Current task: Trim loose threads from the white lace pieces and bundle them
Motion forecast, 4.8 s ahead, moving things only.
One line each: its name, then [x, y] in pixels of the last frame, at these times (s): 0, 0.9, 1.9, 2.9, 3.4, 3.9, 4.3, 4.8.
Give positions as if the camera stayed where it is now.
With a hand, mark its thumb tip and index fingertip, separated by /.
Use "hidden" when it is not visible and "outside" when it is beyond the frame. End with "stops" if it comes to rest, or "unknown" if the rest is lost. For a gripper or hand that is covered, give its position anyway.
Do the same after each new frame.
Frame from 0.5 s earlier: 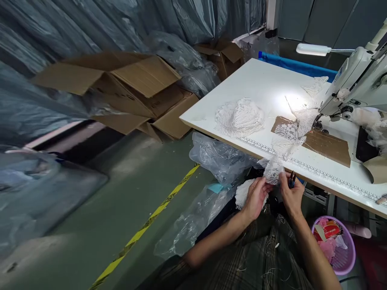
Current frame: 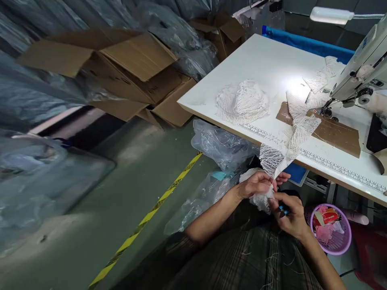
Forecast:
blue thread snips: [283, 211] [273, 176] [296, 182] [294, 180] [291, 186] [285, 170] [281, 170] [282, 168]
bundle of white lace pieces: [249, 179] [255, 187] [241, 178] [256, 185] [258, 188] [259, 184] [253, 184] [254, 185]
chain of sewn white lace pieces: [301, 130] [301, 121] [298, 125] [301, 121] stops
left hand: [270, 186]/[274, 190] [269, 177]/[269, 178] [277, 179]/[272, 184] [278, 174]/[274, 176] [278, 177]/[281, 162] [278, 171]/[278, 171] [276, 167]/[274, 171] [276, 172]/[273, 175]
right hand: [269, 201]/[264, 201] [273, 173]/[272, 184] [280, 177]/[283, 179] [285, 173]/[282, 170] [280, 181]/[276, 178] [289, 165]/[280, 173] [283, 165]/[280, 178] [276, 170]/[274, 173]

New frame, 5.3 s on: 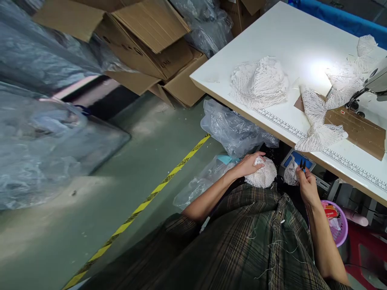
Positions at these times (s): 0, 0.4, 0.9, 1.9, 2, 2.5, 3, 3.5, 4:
blue thread snips: [303, 166] [294, 167] [290, 179] [295, 182] [296, 182] [300, 179] [303, 181] [301, 177] [299, 173]
bundle of white lace pieces: [262, 173] [267, 179] [269, 182] [267, 176] [267, 176] [268, 176] [270, 178] [267, 176] [267, 175]
left hand: [264, 165]/[266, 155] [277, 177]/[276, 173] [280, 179]/[275, 176] [280, 173]/[272, 170] [279, 173]/[272, 167] [277, 172]/[273, 168] [278, 175]/[274, 172] [277, 172]/[277, 155] [274, 166]/[278, 150]
right hand: [296, 166]/[292, 166] [285, 164]/[281, 164] [279, 176]/[276, 175] [282, 178]/[280, 172] [282, 178]/[280, 171] [286, 177]/[284, 174] [290, 178]/[287, 174] [289, 174]/[289, 172] [288, 170]/[287, 170]

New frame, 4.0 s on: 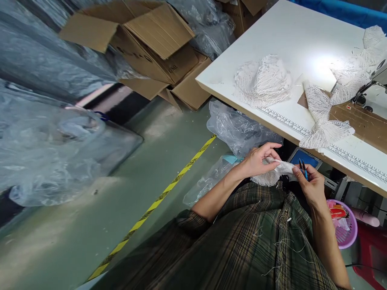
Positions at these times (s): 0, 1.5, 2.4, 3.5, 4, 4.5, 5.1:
blue thread snips: [304, 170] [308, 175] [294, 173] [290, 169] [295, 168] [288, 164] [305, 194]
bundle of white lace pieces: [272, 172] [269, 174] [269, 174] [270, 174] [270, 173] [269, 174] [265, 168]
left hand: [279, 164]/[282, 147] [295, 150]/[291, 157] [277, 186]/[278, 187] [287, 167]/[284, 170] [286, 166]/[284, 170] [285, 165]/[281, 169] [275, 157]/[276, 157]
right hand: [293, 167]/[292, 168] [299, 165]/[299, 179] [281, 171]/[280, 175] [291, 163]/[290, 177] [298, 163]/[288, 170] [290, 161]/[287, 168] [294, 183]/[292, 191]

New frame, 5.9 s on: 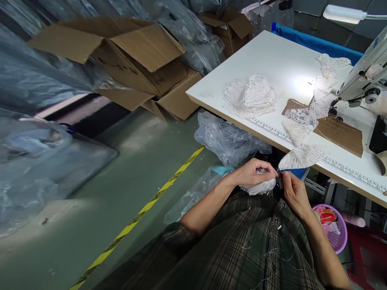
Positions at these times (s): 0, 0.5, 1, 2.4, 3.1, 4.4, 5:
blue thread snips: [281, 179] [277, 176] [287, 182] [285, 184] [289, 183] [294, 179] [282, 174]
left hand: [277, 177]/[277, 178] [276, 175]/[274, 178] [270, 175]/[270, 160] [275, 185]/[271, 182] [272, 178]/[266, 171] [272, 173]/[270, 162] [262, 168]/[259, 160]
right hand: [283, 172]/[278, 183] [278, 174]/[275, 182] [275, 180]/[275, 183] [274, 181]/[274, 180] [277, 180]/[277, 182] [281, 177]/[282, 175] [271, 174]/[270, 172]

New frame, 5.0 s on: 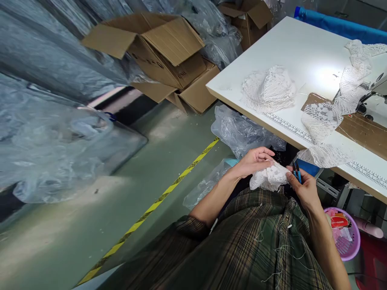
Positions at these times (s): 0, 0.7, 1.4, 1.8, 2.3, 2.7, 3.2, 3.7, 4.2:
blue thread snips: [297, 173] [302, 191] [299, 184] [305, 212] [310, 178] [289, 180] [285, 179] [305, 175] [307, 166]
chain of sewn white lace pieces: [325, 120] [329, 117] [335, 127] [339, 125] [338, 114] stops
white lace piece: hidden hidden [298, 153] [296, 166] [289, 161] [292, 163] [294, 157] stops
left hand: [277, 165]/[274, 157] [306, 158]/[302, 162] [286, 184]/[285, 183] [297, 204]/[297, 203] [290, 186]/[289, 186] [282, 178]/[283, 180] [284, 179]/[281, 183] [284, 176]/[283, 180] [281, 169]/[282, 173]
right hand: [285, 172]/[284, 170] [292, 182]/[294, 195] [288, 180]/[284, 184] [293, 208]/[286, 206] [301, 172]/[295, 165] [291, 177]/[285, 191] [285, 176]/[284, 189] [295, 167]/[296, 169] [299, 159]/[298, 161]

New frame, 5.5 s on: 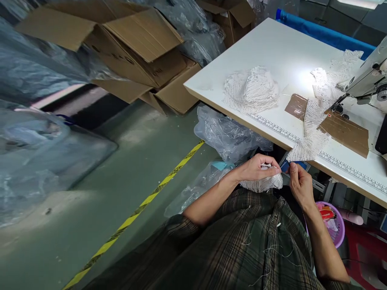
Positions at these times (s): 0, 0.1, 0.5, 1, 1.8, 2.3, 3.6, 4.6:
blue thread snips: [288, 168] [289, 172] [286, 172] [297, 169] [293, 179] [296, 168] [288, 179] [296, 174]
left hand: [282, 172]/[279, 173] [281, 171]/[279, 173] [281, 170]/[278, 172] [279, 169]/[277, 171] [282, 174]/[280, 174] [284, 179]/[280, 177] [280, 179]/[277, 179] [269, 190]/[272, 189]
right hand: [291, 165]/[284, 175] [291, 167]/[283, 176] [289, 166]/[282, 176] [289, 171]/[285, 173] [280, 178]/[281, 183] [284, 164]/[281, 166] [278, 176]/[278, 180] [285, 171]/[283, 172]

